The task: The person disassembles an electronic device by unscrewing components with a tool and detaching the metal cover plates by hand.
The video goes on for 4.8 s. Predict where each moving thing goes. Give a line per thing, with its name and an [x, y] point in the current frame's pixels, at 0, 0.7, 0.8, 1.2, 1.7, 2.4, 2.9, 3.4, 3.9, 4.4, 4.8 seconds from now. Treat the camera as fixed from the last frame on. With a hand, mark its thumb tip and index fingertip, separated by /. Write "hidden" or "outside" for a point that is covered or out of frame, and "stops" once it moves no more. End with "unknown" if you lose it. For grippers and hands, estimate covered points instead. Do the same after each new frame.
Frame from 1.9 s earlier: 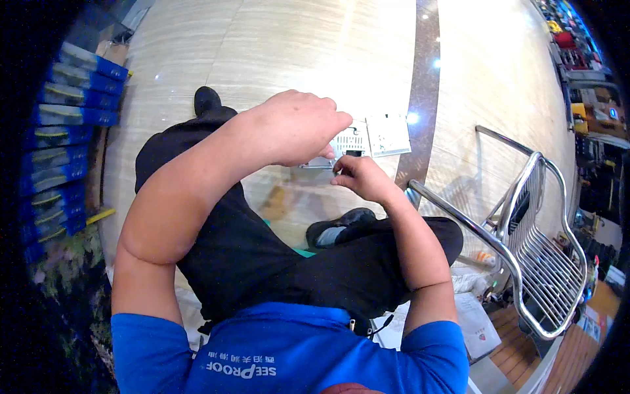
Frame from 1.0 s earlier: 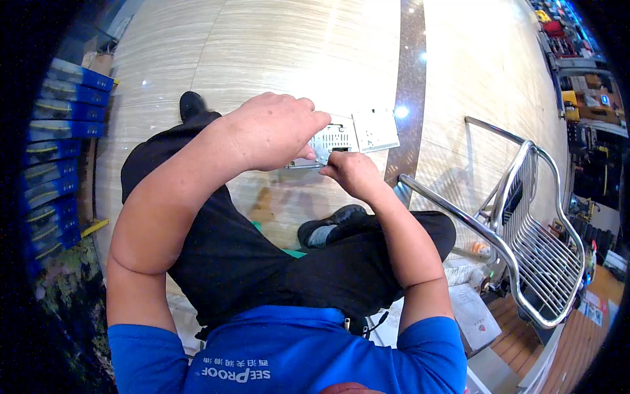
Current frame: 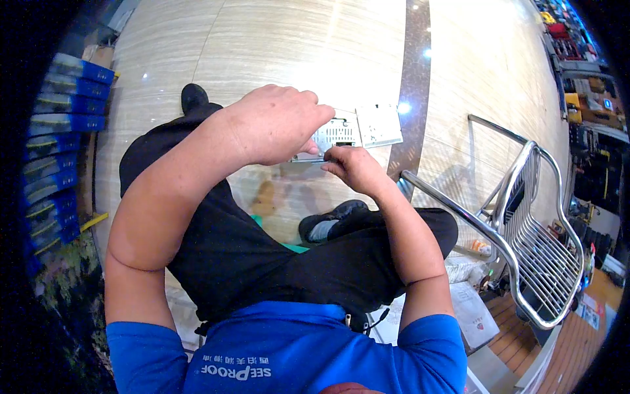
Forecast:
right hand: [327, 167]/[329, 160] [327, 165]/[329, 161] [325, 163]/[329, 159] [330, 162]/[334, 154] [326, 163]/[328, 156] [328, 164]/[325, 156] [329, 161]/[328, 154] [330, 158]/[335, 154] [333, 158]/[331, 152] [331, 156]/[333, 151] [336, 153]/[334, 147]

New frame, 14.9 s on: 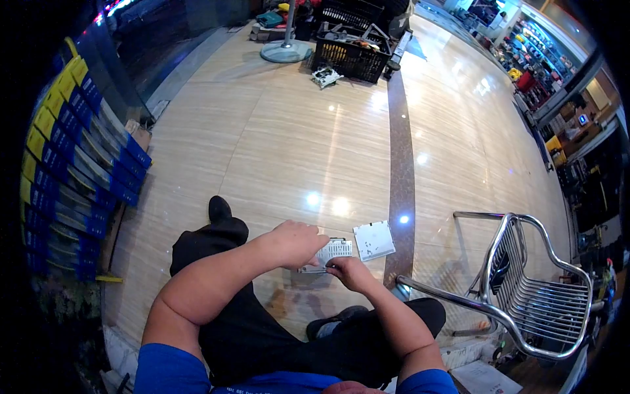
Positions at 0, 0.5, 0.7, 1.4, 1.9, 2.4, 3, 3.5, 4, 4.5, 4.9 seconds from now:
right hand: [328, 270]/[330, 267] [327, 272]/[329, 268] [328, 270]/[335, 267] [334, 269]/[334, 266] [336, 264]/[337, 260] [347, 241]/[339, 248] [327, 266]/[331, 267] [325, 267]/[327, 269] [325, 267]/[326, 268] [327, 267]/[328, 268] [345, 249]/[347, 247]

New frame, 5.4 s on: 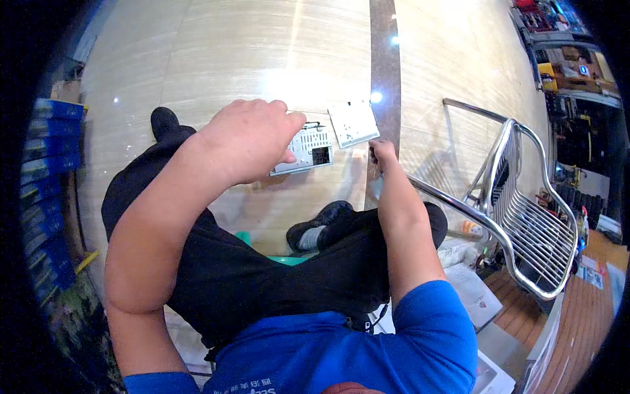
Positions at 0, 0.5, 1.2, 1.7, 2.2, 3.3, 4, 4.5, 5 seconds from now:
slotted metal cover plate: [306, 148] [306, 148] [306, 148] [306, 148] [288, 153] [290, 150] [291, 153] [294, 155] [296, 155]
left hand: [280, 158]/[290, 126] [265, 147]/[276, 116] [276, 148]/[284, 119] [279, 137]/[276, 109] [280, 139]/[279, 108] [275, 146]/[271, 119] [277, 147]/[275, 117] [278, 148]/[275, 117] unknown
right hand: [367, 141]/[368, 145] [361, 134]/[360, 137] [369, 123]/[372, 124] [326, 135]/[330, 132] [306, 139]/[304, 136] [310, 139]/[308, 134] [312, 138]/[310, 133] [315, 138]/[313, 136] [319, 139]/[318, 138]

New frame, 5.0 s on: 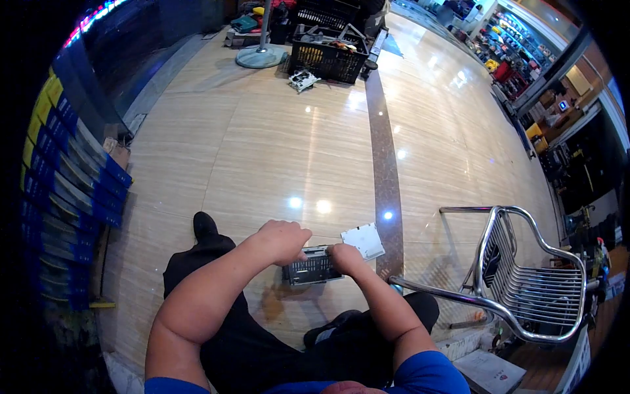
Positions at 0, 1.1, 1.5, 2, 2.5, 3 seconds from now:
slotted metal cover plate: [315, 269] [316, 271] [316, 270] [383, 212] [387, 244] [382, 244]
right hand: [332, 257]/[332, 256] [335, 262]/[335, 259] [337, 260]/[338, 258] [394, 227]/[395, 226] [393, 254]/[395, 255] [386, 252]/[388, 253]

